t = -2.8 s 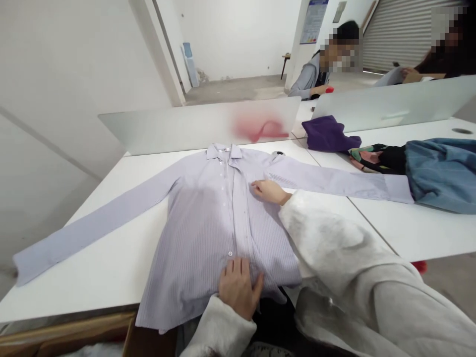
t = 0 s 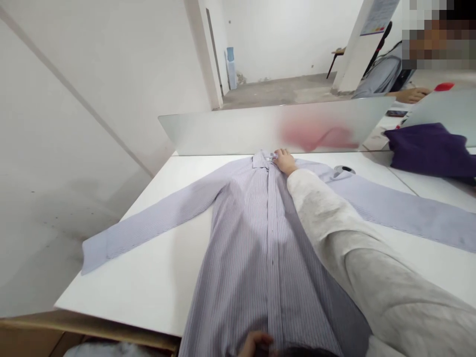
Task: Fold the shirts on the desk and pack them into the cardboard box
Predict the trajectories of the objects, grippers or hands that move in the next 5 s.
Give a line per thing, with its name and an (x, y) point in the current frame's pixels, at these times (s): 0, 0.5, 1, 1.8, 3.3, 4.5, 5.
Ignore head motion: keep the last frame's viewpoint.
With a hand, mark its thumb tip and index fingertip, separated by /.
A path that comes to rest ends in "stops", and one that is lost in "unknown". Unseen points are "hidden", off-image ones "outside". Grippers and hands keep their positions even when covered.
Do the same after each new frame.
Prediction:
lavender striped button-up shirt: (269, 243) (269, 240) (275, 239) (280, 246) (276, 235) stops
right hand: (274, 159)/(274, 153) (346, 213)/(344, 217) outside outside (343, 190)/(339, 179) (353, 192)/(347, 184) (358, 192)/(360, 196)

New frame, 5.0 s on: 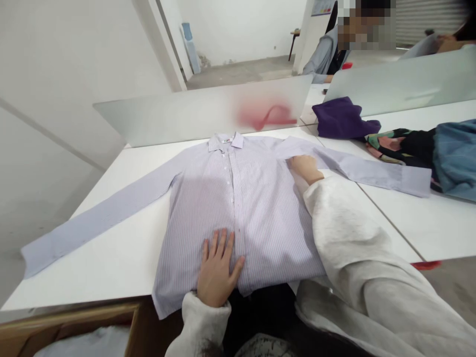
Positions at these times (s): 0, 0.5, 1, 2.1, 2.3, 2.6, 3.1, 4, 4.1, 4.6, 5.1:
right hand: (292, 160)/(296, 163) (295, 158)/(291, 154) (244, 144)/(237, 143) (217, 154)/(216, 149) (215, 155)/(215, 149) (214, 153)/(215, 148) (220, 145)/(216, 138) (334, 284)/(329, 281) (330, 282)/(324, 274) (395, 238)/(384, 234) (394, 178)/(403, 173)

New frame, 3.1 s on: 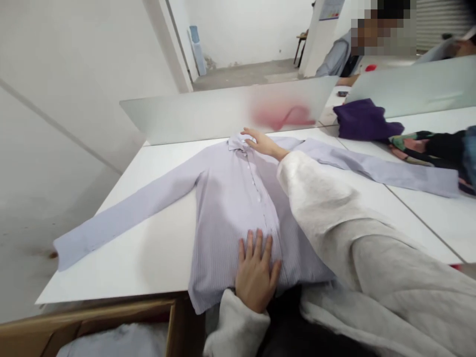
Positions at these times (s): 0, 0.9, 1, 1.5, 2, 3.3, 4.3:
right hand: (247, 144)/(241, 137) (375, 285)/(365, 283) (369, 283)/(359, 275) (439, 239)/(423, 235) (424, 179)/(433, 175) (437, 187)/(460, 181) (437, 191)/(462, 181)

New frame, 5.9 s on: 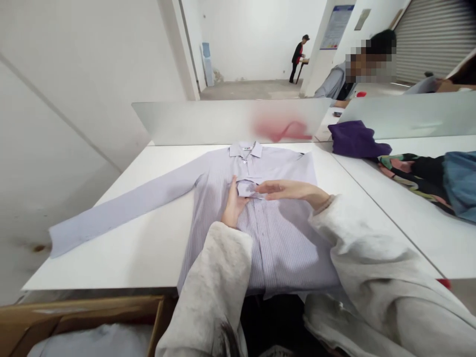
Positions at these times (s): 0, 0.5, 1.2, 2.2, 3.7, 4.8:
lavender striped button-up shirt: (250, 213) (253, 210) (262, 210) (256, 211) stops
left hand: (236, 176)/(247, 176) (252, 186)/(250, 181) (222, 213)/(208, 195) (246, 228)/(245, 216) (244, 229)/(246, 216) (247, 233)/(245, 218)
right hand: (277, 170)/(274, 167) (311, 161)/(311, 156) (290, 177)/(289, 167) (302, 187)/(296, 168) (297, 164)/(292, 156) (280, 174)/(275, 165)

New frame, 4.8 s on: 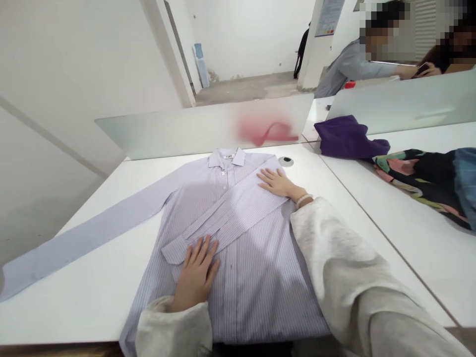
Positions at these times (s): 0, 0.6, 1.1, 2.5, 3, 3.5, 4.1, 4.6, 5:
lavender striped button-up shirt: (229, 236) (233, 231) (231, 235) (243, 226) (239, 229) (233, 232) (235, 236) stops
left hand: (216, 261)/(217, 242) (215, 260)/(218, 240) (204, 257)/(207, 242) (48, 269)/(20, 285) unknown
right hand: (260, 185)/(257, 175) (259, 181)/(256, 169) (276, 164)/(282, 151) (234, 253)/(216, 239) (233, 252)/(215, 239) (230, 251)/(215, 238) (239, 205)/(234, 190) (235, 225)/(226, 208) (252, 231)/(247, 235)

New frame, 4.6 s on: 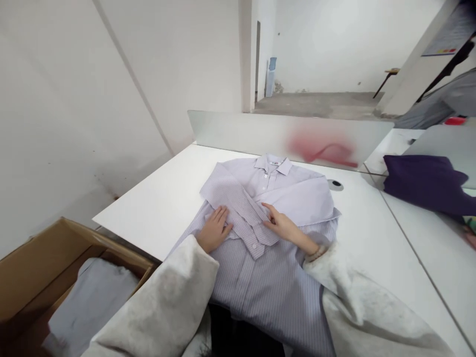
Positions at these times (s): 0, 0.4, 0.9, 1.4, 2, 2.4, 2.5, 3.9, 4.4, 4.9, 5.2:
left hand: (233, 223)/(232, 210) (228, 222)/(228, 206) (227, 222)/(229, 210) (229, 196)/(233, 191) (217, 189)/(220, 191) (244, 180)/(242, 173) (243, 178)/(240, 171) (278, 187)/(283, 185) (312, 179)/(308, 177) (315, 175)/(312, 175) (315, 173)/(315, 173)
right hand: (264, 221)/(260, 204) (282, 229)/(275, 231) (294, 239)/(285, 233) (260, 246)/(253, 225) (260, 246)/(253, 224) (260, 246)/(252, 224) (260, 247)/(252, 224) (272, 218)/(267, 205) (337, 214)/(333, 208) (339, 213)/(337, 215) (338, 213)/(337, 209)

